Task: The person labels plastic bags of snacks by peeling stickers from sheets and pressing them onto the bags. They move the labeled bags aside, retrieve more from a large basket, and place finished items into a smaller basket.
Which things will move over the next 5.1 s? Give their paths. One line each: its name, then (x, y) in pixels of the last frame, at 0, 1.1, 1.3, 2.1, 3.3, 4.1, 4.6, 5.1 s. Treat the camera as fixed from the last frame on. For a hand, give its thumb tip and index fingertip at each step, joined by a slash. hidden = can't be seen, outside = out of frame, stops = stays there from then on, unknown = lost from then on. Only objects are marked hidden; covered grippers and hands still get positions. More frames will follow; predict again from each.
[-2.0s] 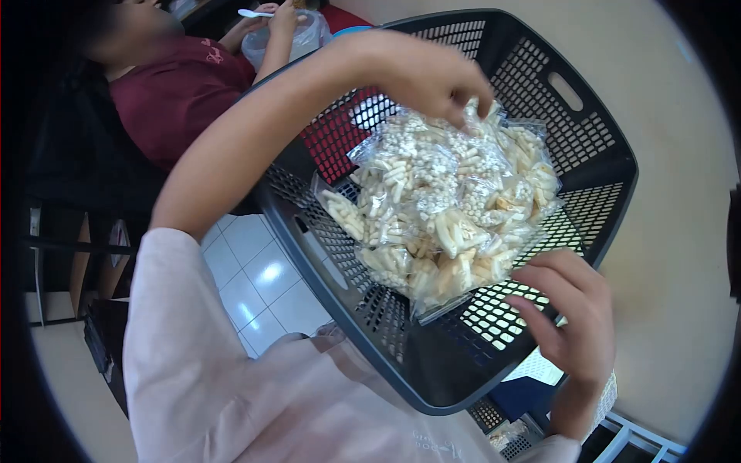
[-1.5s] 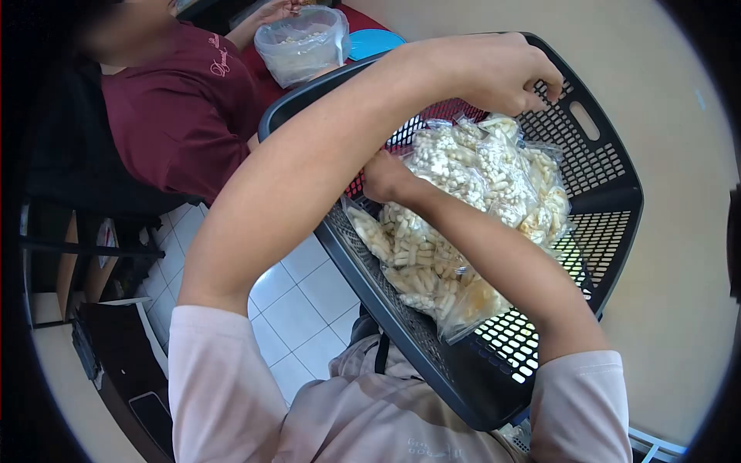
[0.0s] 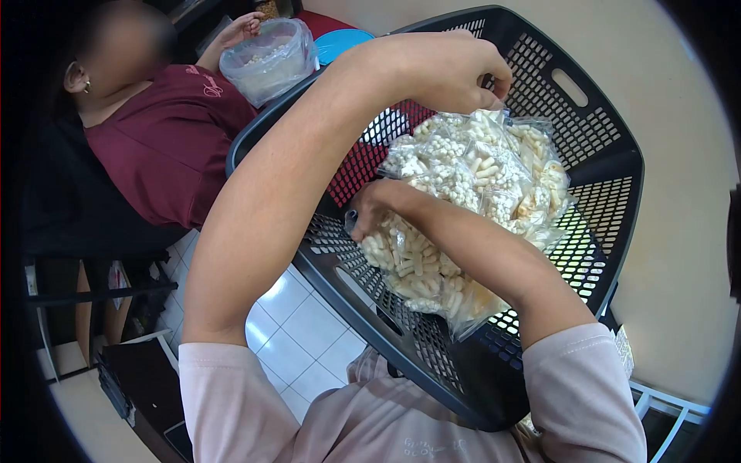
bunch of clear bags of white snacks: (475, 150) (541, 188) (563, 172) (588, 130) (587, 240) (609, 258) stops
left hand: (496, 104)/(493, 91) (488, 274)/(445, 217) (478, 265)/(461, 190) (468, 243)/(473, 209) (584, 276)/(570, 237) (445, 254)/(433, 204) (404, 250)/(392, 195) (416, 240)/(409, 204)
right hand: (358, 243)/(369, 224) (553, 162)/(537, 120) (579, 149)/(566, 114) (609, 118)/(597, 89) (610, 226)/(593, 217) (608, 260)/(613, 258) (594, 327)/(594, 323) (600, 311)/(599, 306)

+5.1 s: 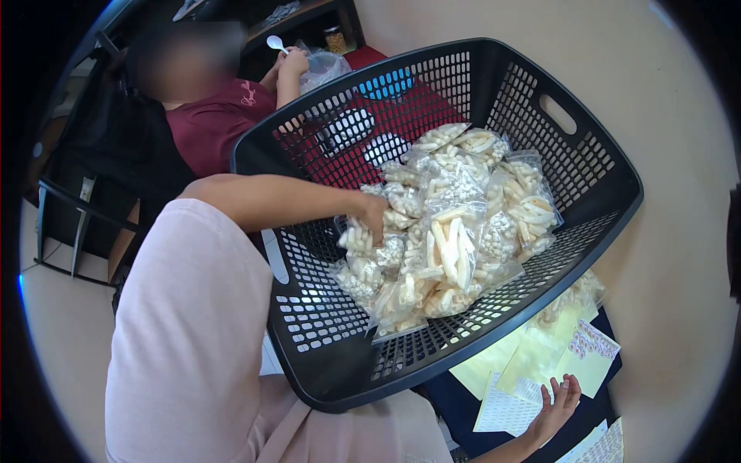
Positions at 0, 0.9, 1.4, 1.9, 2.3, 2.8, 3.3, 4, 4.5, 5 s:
bunch of clear bags of white snacks: (368, 231) (676, 295) (644, 307) (600, 274) hidden hidden hidden hidden hidden hidden
clear bag of white snacks: hidden hidden hidden hidden (379, 242) (483, 126) (657, 311) (606, 278) hidden hidden
clear bag of white snacks: hidden hidden hidden hidden hidden (368, 258) (368, 258) (397, 182) (662, 298) (610, 301)
left hand: (378, 248)/(390, 221) (648, 321)/(678, 249) (639, 341)/(674, 250) (352, 241)/(329, 230) (388, 237)/(378, 229) (447, 119)/(443, 98) (394, 279)/(377, 247) (385, 165)/(404, 157) (598, 277)/(586, 253) (373, 268)/(398, 257)
right hand: (569, 382)/(572, 376) (683, 354)/(687, 297) (655, 316)/(651, 301) (600, 268)/(612, 268) (594, 277)/(618, 270) (669, 293)/(670, 267) (660, 321)/(659, 314) (587, 284)/(590, 285) (689, 332)/(705, 296) (615, 298)/(630, 303)

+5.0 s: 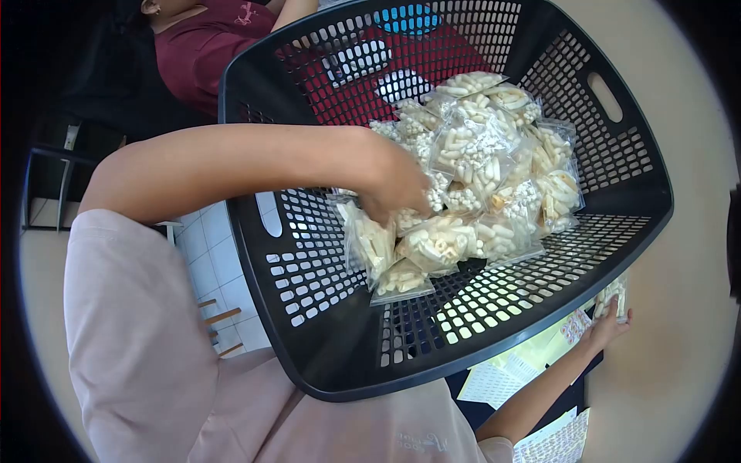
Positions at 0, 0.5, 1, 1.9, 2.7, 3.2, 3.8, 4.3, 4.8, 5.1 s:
clear bag of white snacks: hidden hidden hidden (457, 238) (631, 323) (602, 328) (583, 325) (583, 325) hidden hidden
clear bag of white snacks: hidden hidden hidden hidden (472, 242) (476, 244) (667, 196) (673, 316) (600, 323) (594, 312)
left hand: (384, 222)/(412, 211) (351, 188)/(381, 180) (471, 215)/(481, 203) (460, 232)/(455, 219) (443, 268)/(421, 240) (437, 255)/(440, 248) (694, 150)/(687, 167) (614, 169)/(615, 178) (457, 251)/(515, 252) (479, 239)/(512, 245)
right hand: (617, 297)/(629, 306) (608, 276)/(619, 283) (610, 291)/(621, 286) (639, 313)/(643, 312) (635, 328)/(628, 329) (605, 326)/(604, 345) (663, 340)/(663, 322) (676, 345)/(670, 329) (615, 329)/(606, 328) (599, 310)/(593, 309)

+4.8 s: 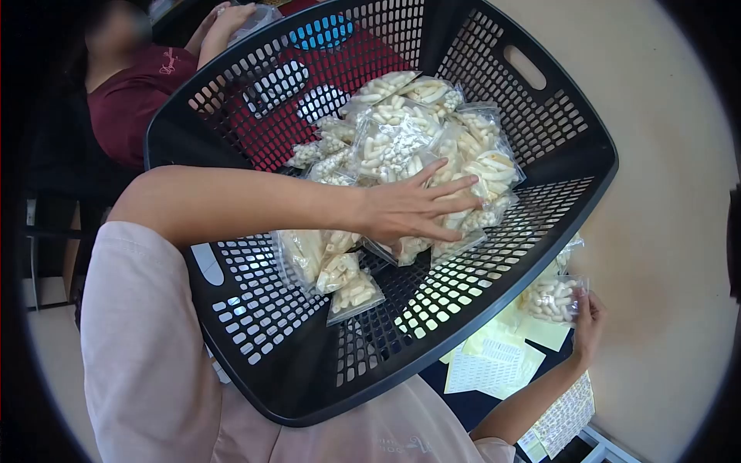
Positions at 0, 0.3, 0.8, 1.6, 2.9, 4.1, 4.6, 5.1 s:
clear bag of white snacks: (553, 299) (539, 290) (484, 318) stops
clear bag of white snacks: hidden (385, 169) (385, 169) (639, 198) (546, 290) hidden hidden hidden
clear bag of white snacks: hidden hidden hidden hidden (370, 169) (583, 317) (539, 301) (568, 352)
bunch of clear bags of white snacks: hidden hidden hidden hidden hidden (405, 157) (440, 142) (662, 354)
left hand: (397, 257)/(454, 245) (418, 239)/(452, 237) (420, 249)/(414, 246) (663, 196)/(624, 159) (341, 167)/(367, 137) (419, 216)/(461, 167) (425, 116)/(457, 102) (691, 319)/(704, 329)
right hand: (583, 291)/(574, 293) (563, 277)/(556, 277) (569, 260)/(577, 256) (632, 218)/(635, 186) (554, 278)/(562, 260) (603, 327)/(605, 320) (555, 303)/(559, 295) unknown

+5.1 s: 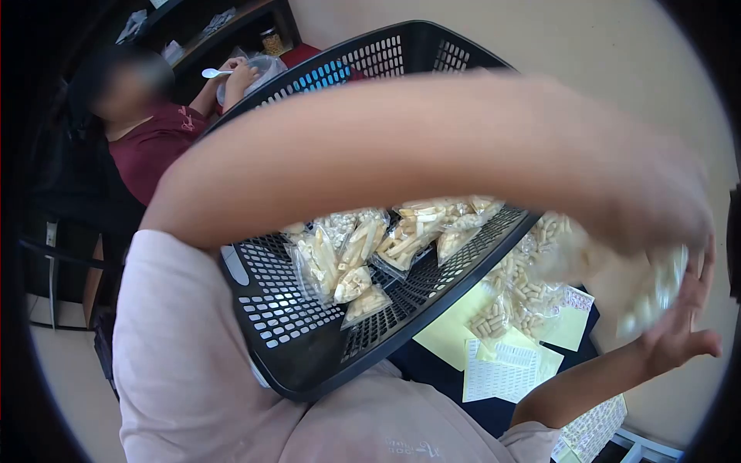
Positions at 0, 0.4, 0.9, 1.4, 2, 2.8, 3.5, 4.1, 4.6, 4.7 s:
bunch of clear bags of white snacks: (643, 284) (575, 288) (523, 269) (526, 243) hidden hidden hidden hidden hidden hidden
clear bag of white snacks: hidden hidden hidden (405, 175) (543, 133) (555, 273) (549, 275) hidden hidden hidden
bunch of clear bags of white snacks: hidden hidden hidden hidden hidden (388, 132) (340, 26) (451, 364) (498, 296) (530, 275)
clear zip bag of white snacks: hidden hidden hidden hidden hidden hidden (390, 159) (531, 346) (545, 405) (535, 418)
left hand: (652, 231)/(681, 243) (607, 251)/(652, 229) (433, 157)/(435, 128) (397, 191)/(406, 156) (520, 109)/(550, 93) (388, 160)/(397, 133) (336, 111)/(381, 84) (484, 438)/(504, 397) (497, 342)/(512, 326) (528, 319)/(542, 300)

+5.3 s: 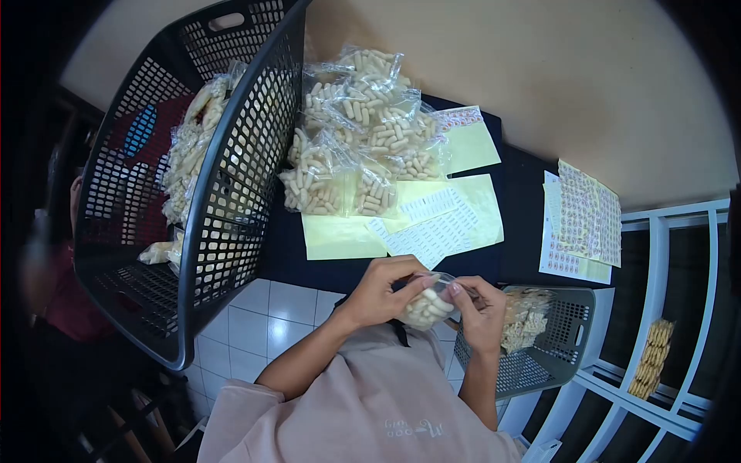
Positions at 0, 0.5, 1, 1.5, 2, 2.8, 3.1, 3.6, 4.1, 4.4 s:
clear zip bag of white snacks: (426, 303) (461, 300) (467, 277) (432, 245) (429, 252) (428, 252) (417, 249) (423, 263) (436, 245) (458, 228)
yellow sheet with red stickers: (464, 139) (464, 139) (464, 139) (464, 139) (464, 139) (464, 139) (464, 139) (467, 143) (493, 152) (516, 142)
left hand: (429, 283)/(429, 280) (463, 277)/(461, 279) (452, 249)/(454, 255) (411, 210)/(417, 219) (418, 232)/(420, 229) (388, 203)/(398, 210) (390, 195)/(401, 202) (413, 207)/(415, 226) (415, 198)/(423, 216) (454, 206)/(450, 209)
right hand: (454, 286)/(449, 285) (471, 280)/(469, 280) (488, 261)/(490, 265) (478, 208)/(477, 214) (436, 239)/(447, 238) (490, 239)/(490, 253) (506, 155)/(513, 167) (505, 160)/(506, 164) (536, 162)/(537, 160) (478, 219)/(476, 209)

